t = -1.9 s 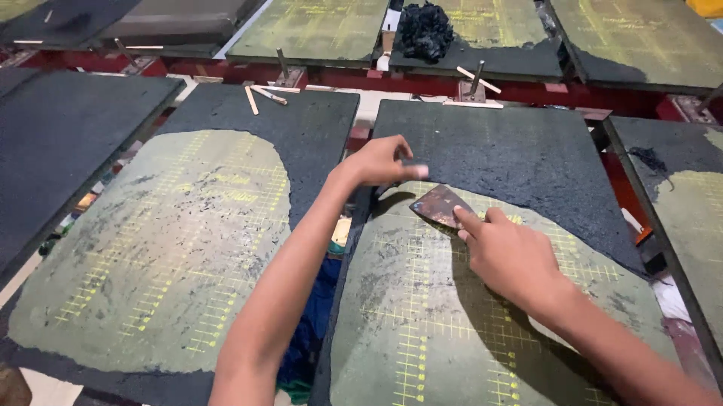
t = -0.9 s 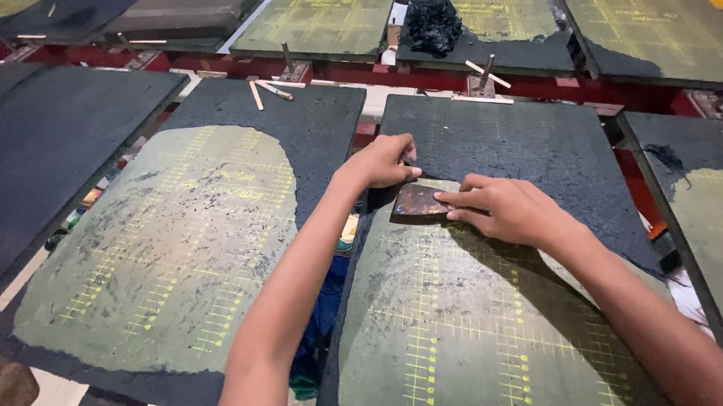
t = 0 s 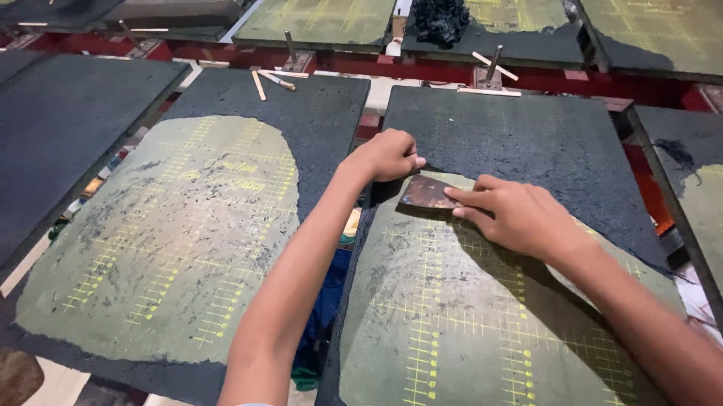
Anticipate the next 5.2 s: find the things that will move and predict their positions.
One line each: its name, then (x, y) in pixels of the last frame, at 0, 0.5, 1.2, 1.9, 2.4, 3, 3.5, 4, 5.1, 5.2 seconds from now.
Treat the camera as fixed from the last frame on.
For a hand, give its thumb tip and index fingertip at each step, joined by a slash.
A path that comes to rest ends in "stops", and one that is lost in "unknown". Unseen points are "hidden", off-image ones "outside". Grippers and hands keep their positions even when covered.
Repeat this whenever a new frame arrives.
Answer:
rusty metal scraper: (436, 195) (431, 196) (433, 187) (444, 196) (442, 205) (425, 193) (422, 190) (453, 194) (436, 185) (423, 195)
left hand: (419, 161)/(407, 168) (424, 158)/(396, 158) (424, 155)/(395, 156) (422, 139)/(391, 142) (418, 172)/(403, 173) (410, 166)/(394, 172) (413, 163)/(387, 171) (420, 179)/(367, 192) (396, 166)/(373, 183) (396, 166)/(374, 182)
right hand: (459, 213)/(448, 199) (455, 213)/(443, 192) (456, 205)/(446, 187) (469, 212)/(456, 196) (465, 225)/(457, 205) (449, 205)/(437, 193) (450, 203)/(432, 186) (480, 208)/(466, 193) (483, 185)/(445, 176) (472, 194)/(432, 186)

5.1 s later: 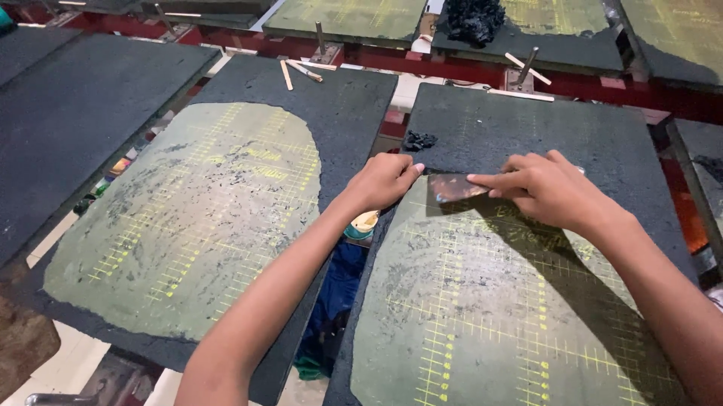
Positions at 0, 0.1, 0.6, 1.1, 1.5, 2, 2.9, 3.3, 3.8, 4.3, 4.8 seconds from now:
rusty metal scraper: (462, 187) (447, 196) (479, 186) (466, 198) (435, 219) (435, 209) (460, 186) (450, 188) (457, 230) (446, 236) (430, 224)
left hand: (422, 165)/(398, 182) (422, 165)/(398, 180) (404, 131)/(390, 169) (420, 185)/(395, 194) (410, 181)/(390, 196) (409, 181)/(395, 189) (408, 175)/(382, 192) (411, 176)/(384, 192) (424, 210)/(372, 208) (406, 200)/(388, 210) (397, 196)/(382, 211)
right hand: (510, 191)/(472, 179) (498, 200)/(457, 188) (523, 198)/(488, 182) (505, 212)/(476, 191) (470, 223)/(448, 211) (475, 201)/(444, 196) (513, 186)/(469, 174) (507, 189)/(458, 176) (498, 242)/(468, 218) (482, 250)/(468, 234) (473, 220)/(443, 214)

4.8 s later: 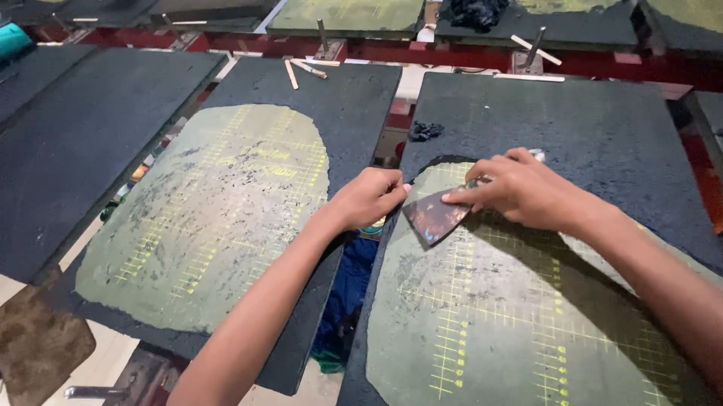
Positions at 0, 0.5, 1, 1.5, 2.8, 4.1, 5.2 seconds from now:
rusty metal scraper: (441, 212) (440, 204) (444, 206) (452, 178) (441, 204) (435, 235) (484, 228)
left hand: (406, 186)/(392, 201) (407, 184)/(387, 196) (404, 183)/(387, 195) (403, 184)/(390, 192) (404, 195)/(393, 202) (402, 188)/(387, 200) (419, 209)/(387, 214)
right hand: (485, 206)/(454, 201) (503, 195)/(447, 196) (502, 196)/(452, 193) (507, 168)/(459, 167) (446, 242)/(449, 213) (448, 278)/(445, 232) (492, 277)/(497, 227)

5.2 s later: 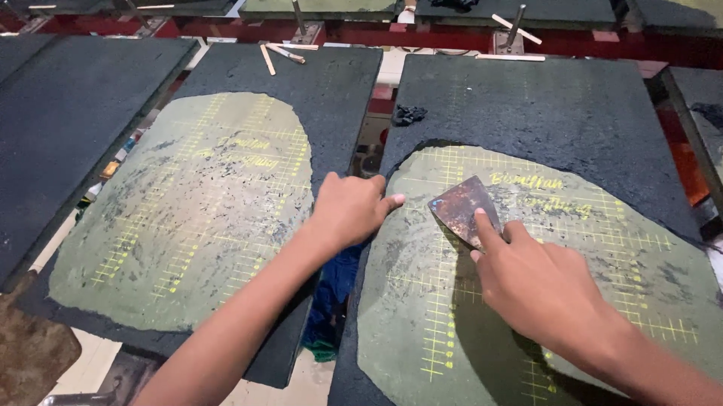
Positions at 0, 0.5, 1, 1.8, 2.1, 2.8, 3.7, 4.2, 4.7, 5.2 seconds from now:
rusty metal scraper: (468, 212) (424, 195) (423, 198) (410, 214) (439, 213) (447, 214) (420, 239) (422, 190) (415, 202) (419, 200)
left hand: (403, 196)/(372, 203) (385, 190)/(365, 209) (384, 189)/(359, 207) (379, 188)/(357, 204) (388, 169)/(353, 210) (395, 205)/(363, 218) (384, 185)/(353, 223) (381, 217)/(360, 228) (377, 222)/(351, 225) (385, 223)/(345, 239)
right hand: (477, 261)/(481, 211) (433, 227)/(433, 200) (430, 238)/(436, 198) (418, 264)/(420, 211) (454, 263)/(443, 212) (460, 258)/(457, 208) (445, 279)/(434, 244) (433, 227)/(430, 199) (428, 240)/(427, 210) (428, 242)/(426, 210)

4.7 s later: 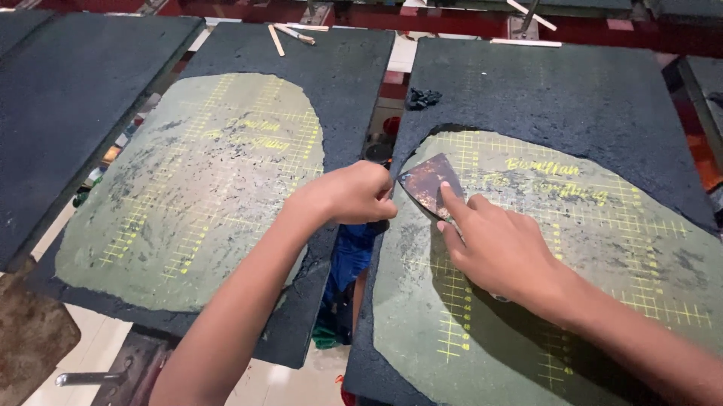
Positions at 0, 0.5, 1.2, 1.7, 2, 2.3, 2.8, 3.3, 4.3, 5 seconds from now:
rusty metal scraper: (434, 186) (438, 185) (439, 185) (444, 194) (462, 190) (440, 191) (440, 186) (443, 188) (448, 182) (449, 185)
left hand: (393, 207)/(367, 209) (403, 207)/(363, 223) (389, 206)/(371, 216) (394, 205)/(361, 209) (386, 202)/(364, 202) (387, 201)/(366, 207) (360, 153)/(363, 123) (379, 138)/(375, 144) (434, 108)/(443, 83) (438, 129)/(399, 143)
right hand: (447, 224)/(445, 195) (447, 226)/(444, 195) (448, 226)/(445, 196) (472, 235)/(463, 186) (500, 206)/(474, 179) (454, 206)/(448, 174) (452, 206)/(453, 164) (452, 209)/(455, 168) (459, 207)/(460, 163) (459, 208)/(460, 166)

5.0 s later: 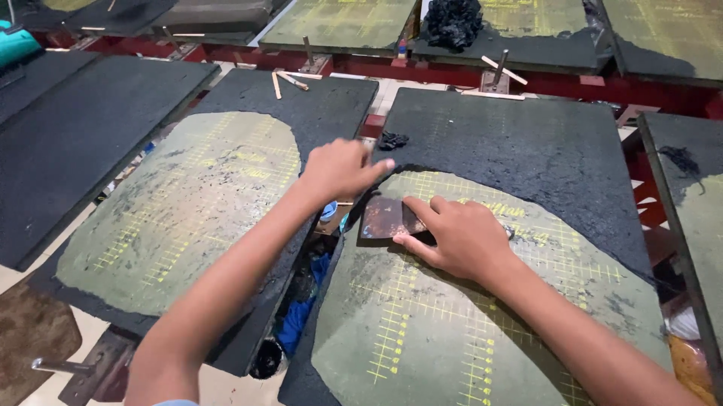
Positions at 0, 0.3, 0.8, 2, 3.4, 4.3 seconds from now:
rusty metal scraper: (394, 219) (395, 228) (391, 232) (406, 193) (373, 192) (376, 200)
left hand: (394, 169)/(363, 179) (384, 205)/(357, 207) (368, 193)/(350, 202) (356, 179)/(344, 204) (364, 189)/(346, 204) (362, 189)/(351, 198)
right hand: (400, 240)/(407, 203) (400, 243)/(404, 210) (405, 222)/(401, 214) (415, 176)/(447, 180) (404, 213)/(409, 222) (403, 212)/(394, 216)

